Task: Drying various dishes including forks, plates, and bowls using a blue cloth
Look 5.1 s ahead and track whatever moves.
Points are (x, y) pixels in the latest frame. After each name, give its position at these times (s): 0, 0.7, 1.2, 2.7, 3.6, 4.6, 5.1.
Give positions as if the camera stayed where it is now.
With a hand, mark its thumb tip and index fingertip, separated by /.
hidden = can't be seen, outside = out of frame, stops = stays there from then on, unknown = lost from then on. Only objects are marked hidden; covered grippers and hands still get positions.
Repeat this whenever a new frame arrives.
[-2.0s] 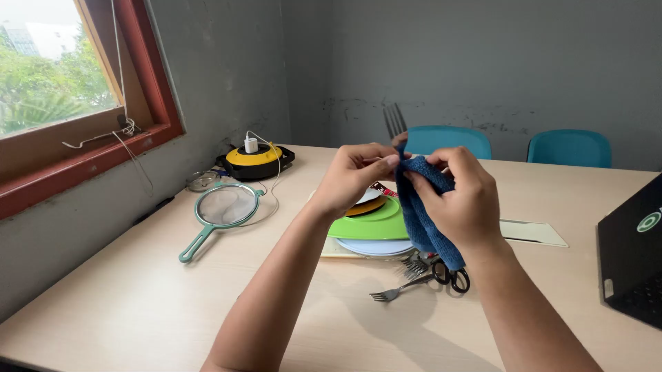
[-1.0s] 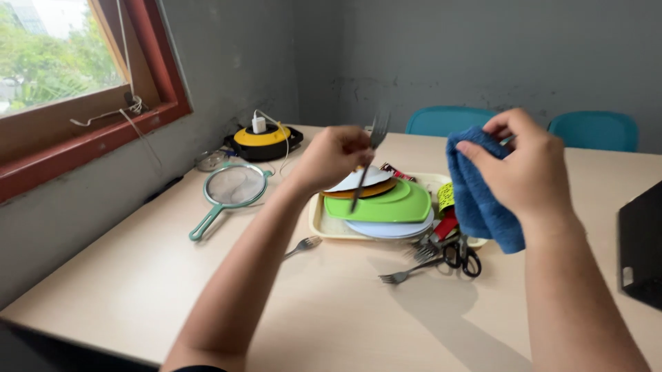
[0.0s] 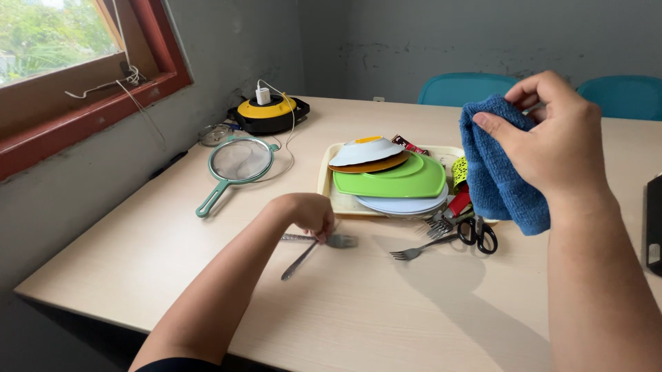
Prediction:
blue cloth: (500, 167) (501, 167) (504, 167) (522, 158) (529, 162) (461, 165) (444, 175)
metal fork: (320, 240) (359, 248) (348, 239) stops
metal fork with patterned handle: (309, 251) (351, 254) (345, 241) stops
metal fork: (426, 246) (426, 246) (426, 246) (426, 246) (444, 241) (403, 175) (407, 149)
left hand: (314, 232)/(324, 242) (352, 234)/(367, 228) (364, 213)/(358, 215) (370, 222)/(376, 216) (428, 230)/(437, 239) (417, 162)/(425, 159) (411, 148)/(416, 143)
right hand: (478, 117)/(509, 104) (478, 118)/(509, 105) (482, 117)/(514, 104) (505, 100)/(541, 92) (516, 102)/(552, 93) (456, 110)/(486, 102) (437, 124)/(468, 114)

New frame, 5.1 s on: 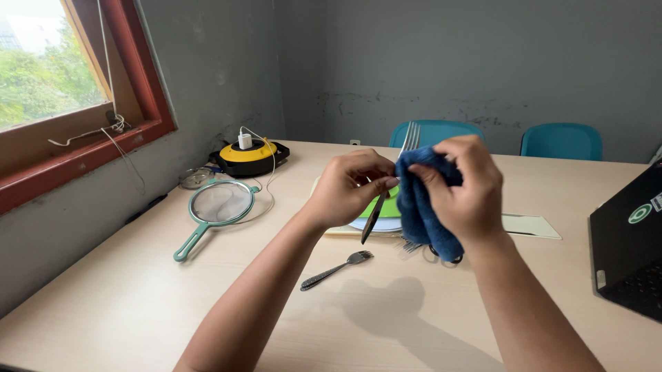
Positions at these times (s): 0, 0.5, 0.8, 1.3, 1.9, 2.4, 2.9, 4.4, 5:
blue cloth: (423, 205) (430, 201) (421, 197) (426, 204) (421, 219) (435, 198) (438, 193) (419, 194) (413, 205)
metal fork: (389, 186) (406, 191) (396, 183) (409, 179) (407, 183) (428, 156) (409, 140) (416, 157) (414, 154)
left hand: (392, 181)/(396, 176) (410, 190)/(410, 186) (398, 181)/(398, 182) (396, 174)/(382, 173) (406, 187)/(399, 165) (401, 191)/(404, 180) (391, 177)/(399, 163) (403, 189)/(407, 181) (397, 184)/(405, 180)
right hand: (414, 159)/(440, 150) (428, 146)/(449, 139) (426, 157)/(428, 133) (410, 171)/(431, 144) (418, 156)/(421, 159) (444, 139)/(450, 140) (444, 140)/(462, 127) (433, 144)/(440, 135) (419, 165)/(415, 150)

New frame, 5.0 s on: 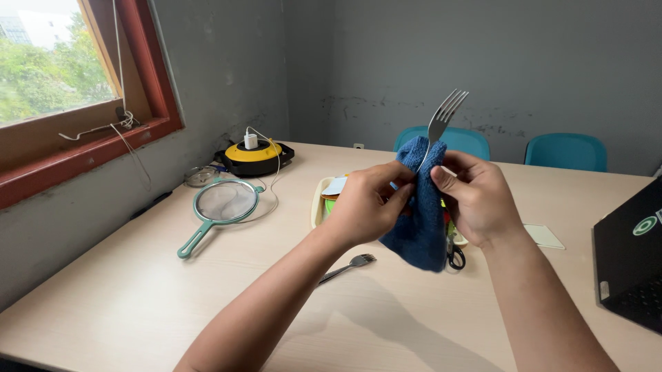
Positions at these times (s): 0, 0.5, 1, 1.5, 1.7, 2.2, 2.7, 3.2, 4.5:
blue cloth: (422, 209) (419, 212) (412, 207) (407, 205) (406, 205) (407, 206) (425, 193) (438, 183) (431, 204)
metal fork: (425, 157) (419, 161) (403, 155) (391, 157) (386, 151) (345, 142) (392, 179) (407, 172) (421, 178)
left hand: (407, 187)/(415, 183) (404, 197)/(398, 198) (397, 161)/(393, 160) (384, 153)/(385, 156) (373, 142)/(371, 146) (335, 121)/(337, 126) (395, 160)/(396, 163) (401, 182)/(411, 163) (418, 190)/(418, 191)
right hand: (430, 168)/(425, 154) (419, 169)/(417, 162) (410, 174)/(409, 161) (406, 179)/(405, 164) (403, 180)/(401, 164) (399, 180)/(398, 167) (409, 170)/(420, 152) (430, 158)/(432, 147) (445, 147)/(441, 147)

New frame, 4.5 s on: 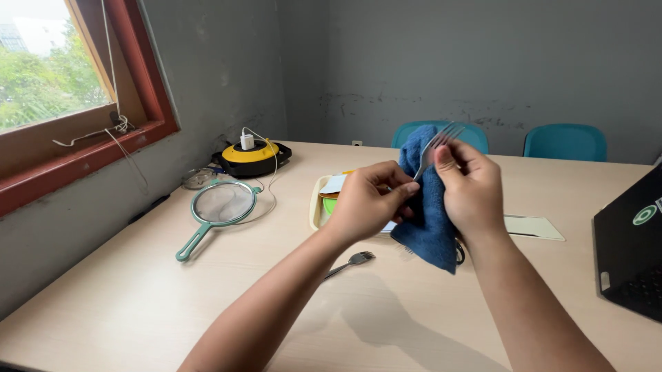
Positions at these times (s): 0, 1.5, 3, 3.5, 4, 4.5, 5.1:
blue cloth: (427, 202) (431, 199) (428, 191) (415, 203) (393, 199) (383, 209) (410, 202)
metal fork: (417, 176) (421, 176) (382, 141) (393, 145) (368, 137) (374, 143) (374, 148)
left hand: (413, 188)/(414, 188) (382, 158)/(378, 146) (376, 156)/(385, 158) (397, 170)/(391, 169) (384, 153)/(384, 163) (391, 156)/(387, 169) (387, 155)/(373, 151)
right hand: (439, 144)/(436, 144) (432, 140)/(430, 133) (437, 161)/(434, 133) (420, 168)/(415, 148) (403, 180)/(396, 163) (389, 192)/(397, 152) (417, 165)/(407, 155)

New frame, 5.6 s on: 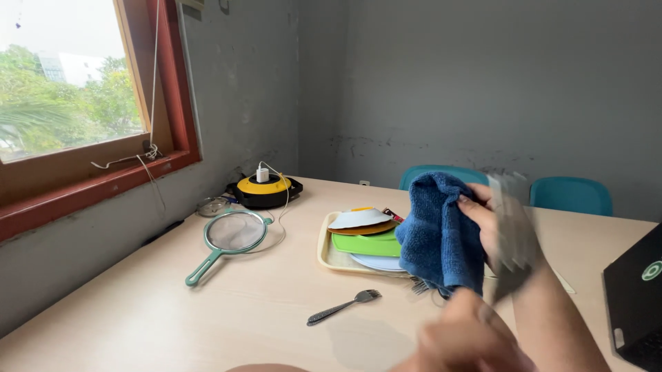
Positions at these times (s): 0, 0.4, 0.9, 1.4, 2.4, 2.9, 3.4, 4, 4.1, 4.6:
blue cloth: (442, 232) (456, 234) (455, 210) (441, 215) (445, 224) (429, 241) (450, 220) (424, 236) (430, 232) (435, 235)
metal fork: (496, 295) (539, 356) (418, 198) (427, 215) (420, 224) (405, 199) (417, 196) (413, 200) (412, 206) (413, 209)
left hand: (489, 341)/(505, 355) outside/(512, 356) (402, 209)/(416, 206) (419, 238)/(424, 238) (415, 233)/(419, 234) (395, 214)/(406, 213) (411, 210)/(417, 204) (397, 210)/(412, 202) (400, 214)/(412, 211) (402, 221)/(410, 227)
right hand: (458, 200)/(460, 186) (474, 203)/(460, 190) (484, 180)/(487, 170) (451, 186)/(477, 179) (454, 187)/(459, 172) (433, 211)/(426, 192) (473, 178)/(485, 169) (429, 200)/(441, 182) (439, 195)/(450, 177) (439, 204)/(431, 182)

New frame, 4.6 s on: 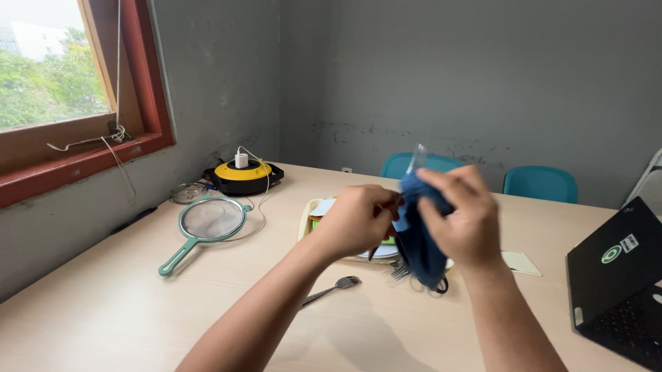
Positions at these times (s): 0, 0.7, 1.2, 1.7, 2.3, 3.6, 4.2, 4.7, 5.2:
blue cloth: (420, 227) (434, 229) (406, 245) (420, 225) (403, 225) (414, 249) (414, 260) (401, 260) (411, 242)
metal fork: (398, 202) (406, 213) (395, 189) (401, 197) (399, 187) (390, 181) (360, 161) (356, 167) (356, 175)
left hand: (386, 213)/(394, 220) (397, 221)/(405, 227) (383, 200)/(392, 197) (394, 206)/(402, 193) (387, 202)/(394, 195) (381, 179)/(381, 178) (335, 143)/(337, 146) (367, 170)/(359, 181) (362, 180)/(365, 190)
right hand: (424, 196)/(417, 174) (444, 175)/(447, 164) (407, 196)/(411, 183) (437, 173)/(449, 166) (420, 184)/(423, 168) (392, 201)/(383, 203) (394, 205)/(389, 201) (385, 213)/(383, 203) (401, 196)/(410, 182)

